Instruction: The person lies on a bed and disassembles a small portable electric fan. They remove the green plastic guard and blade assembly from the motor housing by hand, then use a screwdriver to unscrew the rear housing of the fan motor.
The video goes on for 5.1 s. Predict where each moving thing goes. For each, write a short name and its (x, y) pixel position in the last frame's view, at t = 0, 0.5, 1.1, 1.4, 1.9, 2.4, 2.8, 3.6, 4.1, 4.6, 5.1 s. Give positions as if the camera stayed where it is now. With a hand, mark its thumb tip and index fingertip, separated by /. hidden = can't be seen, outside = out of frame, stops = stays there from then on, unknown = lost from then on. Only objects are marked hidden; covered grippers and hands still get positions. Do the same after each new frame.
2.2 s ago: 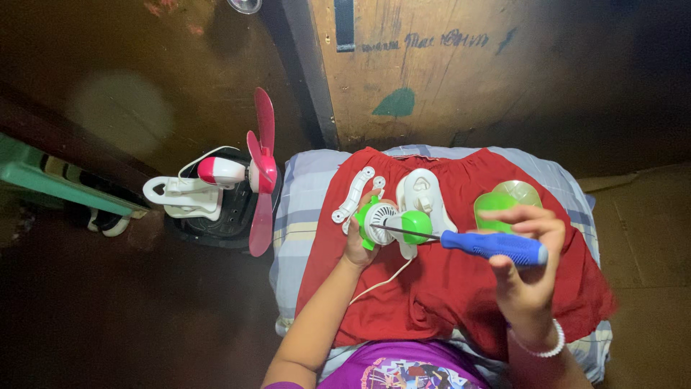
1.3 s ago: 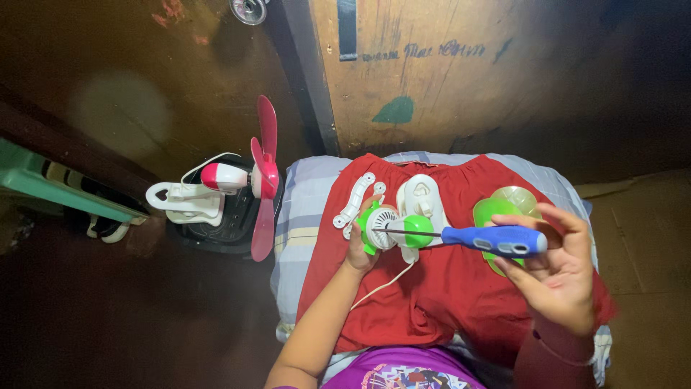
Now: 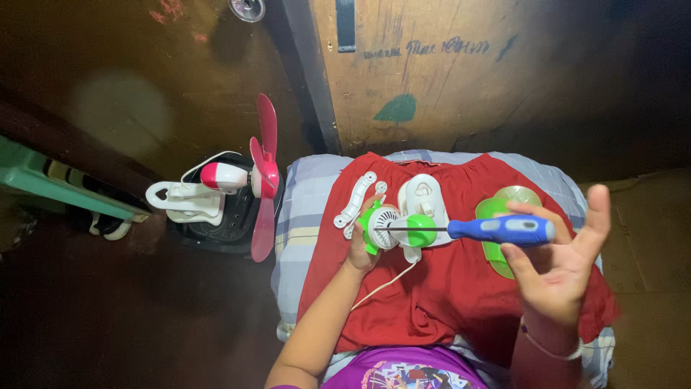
blue-handled screwdriver: (468, 229) (471, 233) (472, 229) (471, 231) (481, 240) (506, 246) (470, 276) (457, 282) (475, 285) (594, 254) (575, 285)
right hand: (510, 249)/(587, 197) (501, 242)/(537, 212) (494, 233)/(538, 202) (505, 253)/(542, 211) (514, 250)/(553, 234) (566, 255)/(599, 248) (496, 314)/(549, 297) (471, 320)/(520, 311) (519, 307)/(562, 286) (652, 281)/(671, 279) (617, 320)/(664, 332)

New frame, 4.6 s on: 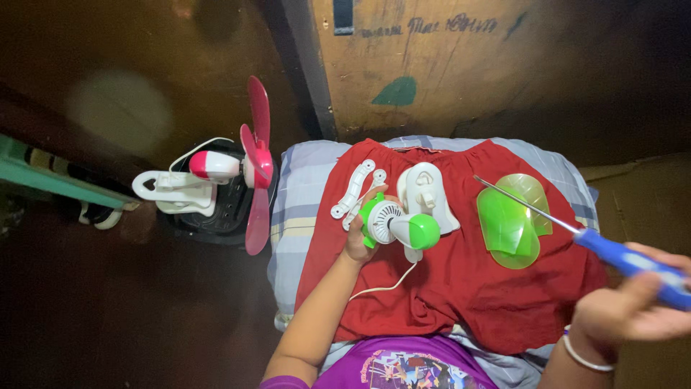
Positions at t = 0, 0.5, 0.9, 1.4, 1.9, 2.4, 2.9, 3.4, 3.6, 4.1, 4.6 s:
blue-handled screwdriver: (595, 243) (575, 274) (487, 283) (479, 277) (469, 283) (467, 287) (479, 283) (474, 281) (474, 282) (481, 285) (479, 277)
right hand: (652, 270)/(671, 268) (616, 309)/(662, 320) (525, 316)/(577, 312) (504, 309)/(558, 307) (487, 319)/(536, 320) (483, 324)/(534, 329) (505, 320)/(556, 320) (497, 316)/(546, 317) (497, 315)/(544, 316) (509, 314)/(561, 316) (507, 312)/(561, 306)

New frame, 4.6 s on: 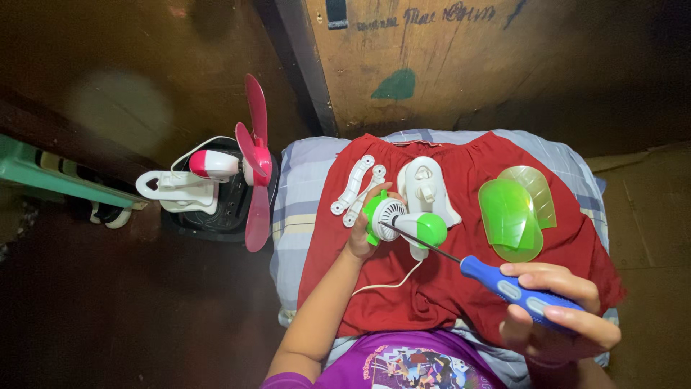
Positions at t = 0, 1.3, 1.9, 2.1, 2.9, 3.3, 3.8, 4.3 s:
blue-handled screwdriver: (479, 271) (471, 269) (477, 226) (482, 230) (456, 254) (468, 236) (457, 236) (466, 231)
green and white fan motor with cord: (402, 223) (401, 232) (401, 226) (401, 225) (398, 246) (401, 235) (395, 226) (397, 223)
left hand: (361, 212)/(392, 180) (363, 218)/(397, 194) (358, 219)/(386, 188) (360, 198)/(385, 198) (376, 213)/(396, 218) (358, 201)/(393, 206) (362, 190)/(393, 197) (359, 185)/(391, 193)
right hand: (508, 306)/(563, 300) (574, 317)/(532, 301) (580, 231)/(548, 220) (617, 231)/(566, 236) (548, 295)/(531, 291) (518, 262)/(541, 218) (498, 266)/(501, 231) (506, 232)/(525, 207)

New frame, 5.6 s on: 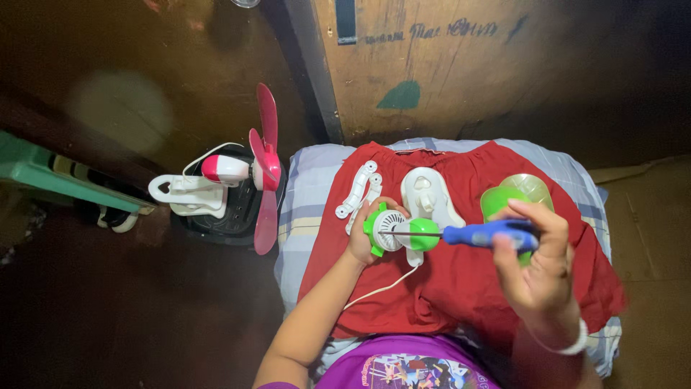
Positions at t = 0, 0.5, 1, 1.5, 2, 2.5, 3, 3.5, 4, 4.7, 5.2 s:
blue-handled screwdriver: (461, 234) (452, 257) (466, 252) (477, 253) (502, 272) (496, 291) (445, 287) (434, 292) (431, 291) (430, 275) (437, 278)
green and white fan motor with cord: (398, 231) (400, 230) (401, 231) (403, 233) (397, 236) (388, 242) (390, 241) (393, 241) stops
right hand: (494, 237)/(515, 207) (496, 284)/(515, 241) (502, 287)/(531, 239) (515, 280)/(545, 250) (549, 301)/(596, 280) (536, 325)/(598, 309) (469, 321)/(499, 311) (449, 329)/(476, 321) (496, 355)/(466, 337) (501, 338)/(491, 293) (520, 344)/(506, 307)

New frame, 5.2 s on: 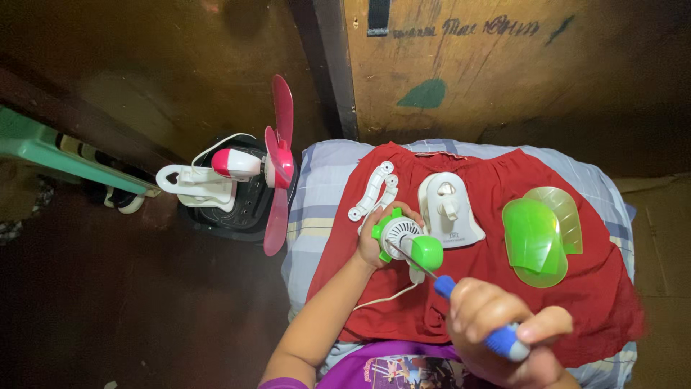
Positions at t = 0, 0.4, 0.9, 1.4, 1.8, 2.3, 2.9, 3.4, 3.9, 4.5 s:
blue-handled screwdriver: (452, 293) (454, 277) (468, 278) (467, 281) (472, 272) (475, 263) (471, 262) (467, 259) (470, 252) (476, 254)
right hand: (538, 371)/(525, 330) (531, 336)/(524, 281) (477, 301)/(520, 268) (485, 343)/(520, 283) (525, 320)/(527, 273) (499, 289)/(571, 273) (495, 295)/(551, 262) (484, 288)/(530, 245) (474, 271)/(538, 236) (496, 279)/(551, 237)

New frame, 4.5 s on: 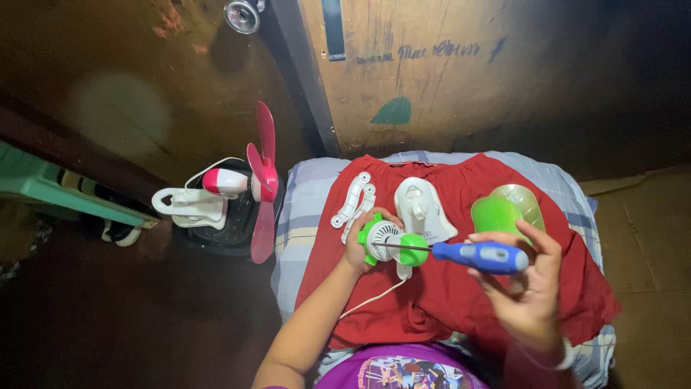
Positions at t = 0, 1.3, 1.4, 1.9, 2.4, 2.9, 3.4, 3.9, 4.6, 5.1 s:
blue-handled screwdriver: (451, 252) (452, 267) (456, 265) (454, 270) (432, 313) (448, 269) (452, 285) (455, 286) (479, 298) (531, 304)
green and white fan motor with cord: (392, 243) (392, 247) (393, 247) (392, 246) (393, 252) (394, 248) (391, 251) (390, 251) (390, 252) (387, 257)
left hand: (365, 206)/(390, 211) (363, 212)/(388, 217) (363, 212)/(389, 217) (362, 212)/(388, 217) (365, 217)/(389, 222) (364, 214)/(388, 218) (362, 216)/(387, 220) (363, 216)/(387, 221) (361, 217)/(386, 221) (356, 222)/(381, 225)
right hand: (471, 273)/(515, 229) (466, 285)/(527, 258) (476, 288)/(526, 256) (473, 305)/(505, 266) outside/(459, 356) (530, 324)/(487, 258) (459, 309)/(491, 278) (467, 321)/(497, 281) (508, 332)/(557, 307) (579, 341)/(639, 336)

